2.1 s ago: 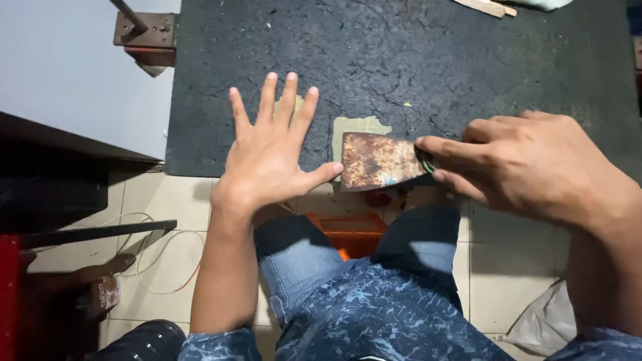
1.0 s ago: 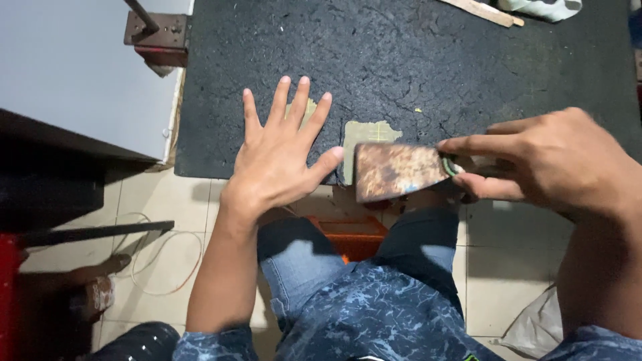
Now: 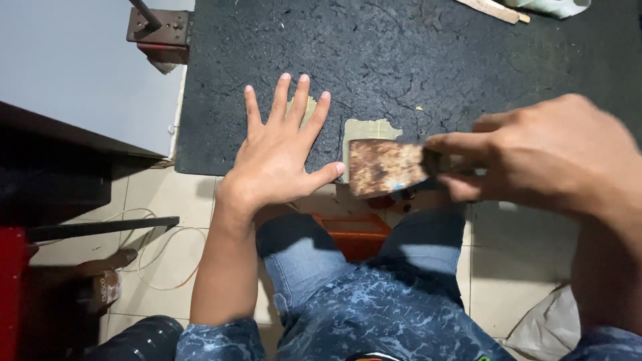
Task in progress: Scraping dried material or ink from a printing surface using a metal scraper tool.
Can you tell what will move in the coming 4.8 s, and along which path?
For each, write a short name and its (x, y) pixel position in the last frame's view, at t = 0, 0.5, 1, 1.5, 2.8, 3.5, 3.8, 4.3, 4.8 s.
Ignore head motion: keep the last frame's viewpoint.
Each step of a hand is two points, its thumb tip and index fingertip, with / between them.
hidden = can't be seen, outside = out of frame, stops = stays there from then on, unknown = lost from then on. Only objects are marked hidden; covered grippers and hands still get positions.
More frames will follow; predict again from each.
rusty metal scraper with pale green handle: (411, 164) (400, 163) (434, 175) (405, 169) (404, 170) (413, 166) (425, 156) (400, 160) (442, 155)
left hand: (342, 165)/(327, 93) (340, 163)/(327, 91) (345, 175)/(327, 93) (343, 173)/(327, 93) (337, 172)/(327, 95) (344, 169)/(328, 94) (340, 163)/(329, 97) (338, 160)/(329, 98) (334, 123)/(309, 77)
right hand: (444, 187)/(432, 147) (427, 181)/(433, 150) (468, 198)/(452, 150) (438, 197)/(433, 144) (436, 199)/(431, 149) (434, 192)/(434, 148) (450, 178)/(456, 146) (424, 184)/(440, 150) (475, 176)/(467, 140)

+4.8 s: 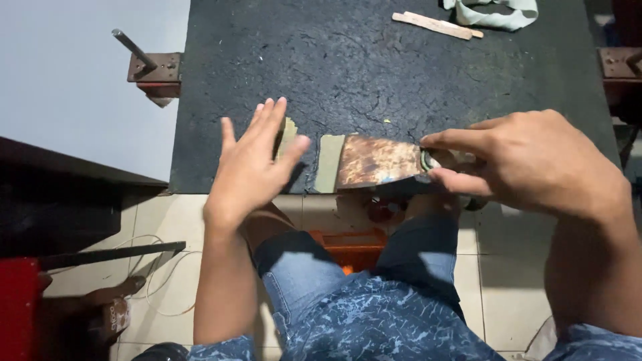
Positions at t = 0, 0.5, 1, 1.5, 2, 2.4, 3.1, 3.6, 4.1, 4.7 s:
rusty metal scraper with pale green handle: (407, 160) (377, 157) (370, 155) (371, 156) (395, 158) (375, 156) (396, 150) (381, 155) (371, 156) (387, 162)
left hand: (305, 138)/(283, 100) (315, 148)/(295, 95) (321, 150)/(295, 95) (316, 151)/(295, 97) (318, 134)/(290, 87) (314, 136)/(291, 90) (323, 133)/(290, 86) (314, 136)/(290, 90) (310, 133)/(291, 90) (319, 159)/(297, 97)
right hand: (436, 177)/(429, 145) (400, 172)/(395, 144) (399, 170)/(395, 141) (393, 173)/(391, 136) (426, 173)/(415, 144) (398, 174)/(391, 145) (429, 163)/(425, 137) (410, 168)/(400, 137) (393, 169)/(394, 141) (416, 179)/(419, 156)

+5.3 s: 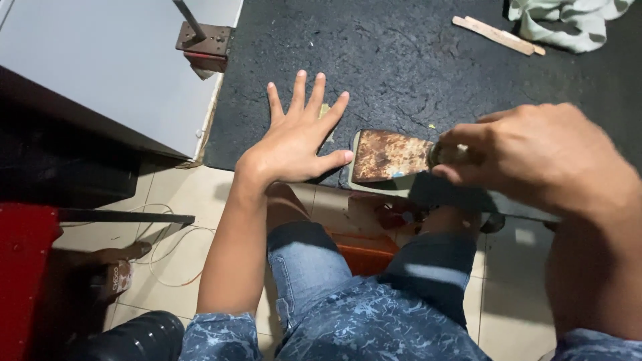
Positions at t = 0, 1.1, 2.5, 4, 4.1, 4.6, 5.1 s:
rusty metal scraper with pale green handle: (417, 155) (409, 174) (422, 144) (414, 135) (425, 132) (420, 145) (399, 144)
left hand: (352, 153)/(347, 93) (350, 162)/(339, 109) (346, 141)/(336, 100) (350, 116)/(332, 78) (360, 120)/(330, 78) (356, 130)/(343, 84) (352, 128)/(343, 84)
right hand: (439, 174)/(441, 157) (435, 195)/(432, 162) (443, 170)/(441, 140) (433, 158)/(437, 127) (451, 157)/(446, 120) (443, 148)/(434, 121) (410, 111)/(428, 113)

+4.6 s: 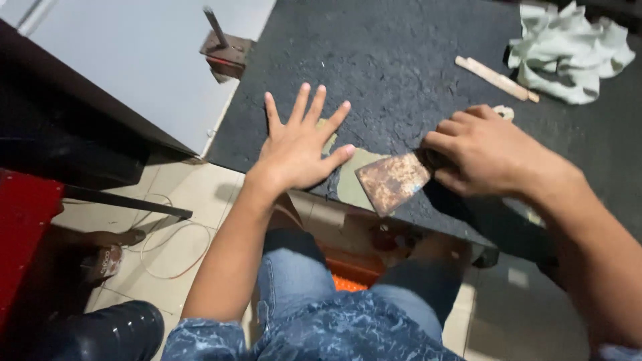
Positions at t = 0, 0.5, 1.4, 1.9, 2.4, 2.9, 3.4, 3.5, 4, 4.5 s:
rusty metal scraper with pale green handle: (414, 169) (395, 166) (402, 174) (398, 156) (406, 155) (395, 157) (419, 160) (412, 155) (402, 198) (386, 192)
left hand: (354, 147)/(348, 103) (350, 144)/(348, 103) (357, 161)/(341, 99) (346, 155)/(340, 108) (344, 154)/(340, 108) (342, 153)/(340, 109) (341, 159)/(332, 117) (325, 155)/(330, 127) (329, 157)/(331, 119) (335, 163)/(333, 118)
right hand: (435, 175)/(429, 148) (408, 136)/(425, 140) (413, 146)/(425, 143) (414, 130)/(429, 135) (427, 126)/(441, 131) (416, 124)/(429, 130) (429, 136)/(454, 132) (420, 148)/(449, 126) (432, 226)/(408, 196) (417, 213)/(399, 199)

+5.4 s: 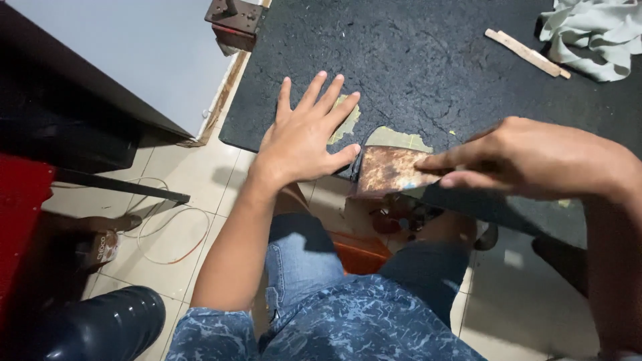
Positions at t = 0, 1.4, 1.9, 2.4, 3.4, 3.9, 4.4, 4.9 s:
rusty metal scraper with pale green handle: (419, 168) (427, 161) (417, 157) (420, 146) (419, 153) (433, 160) (433, 149) (416, 142)
left hand: (356, 148)/(357, 94) (361, 155)/(367, 101) (361, 155)/(366, 104) (360, 154)/(364, 103) (362, 161)/(364, 99) (359, 155)/(364, 97) (357, 161)/(364, 100) (356, 162)/(365, 101)
right hand: (450, 191)/(422, 172) (444, 125)/(471, 133) (438, 125)/(456, 135) (446, 112)/(468, 128) (428, 172)/(427, 115) (470, 171)/(431, 139) (459, 116)/(420, 121) (430, 119)/(405, 122)

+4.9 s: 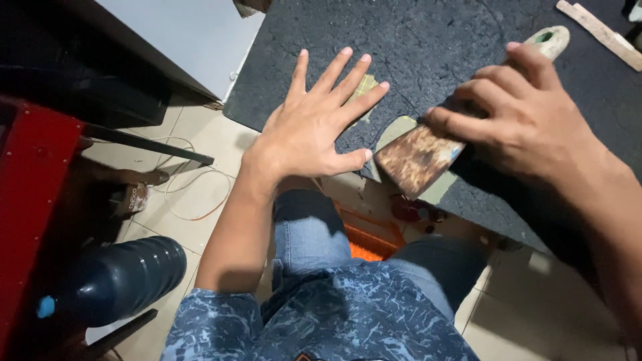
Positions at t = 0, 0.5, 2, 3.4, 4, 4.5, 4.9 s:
rusty metal scraper with pale green handle: (441, 139) (443, 136) (452, 142) (448, 129) (445, 129) (454, 124) (450, 135)
left hand: (368, 154)/(387, 85) (367, 154)/(389, 85) (374, 148)/(392, 82) (370, 146)/(391, 82) (369, 145)/(391, 82) (373, 129)/(389, 81) (377, 145)/(387, 73)
right hand: (463, 114)/(431, 115) (468, 113)/(439, 111) (463, 102)/(449, 110) (471, 93)/(449, 103) (475, 92)/(446, 105) (486, 83)/(455, 95) (478, 96)/(447, 105)

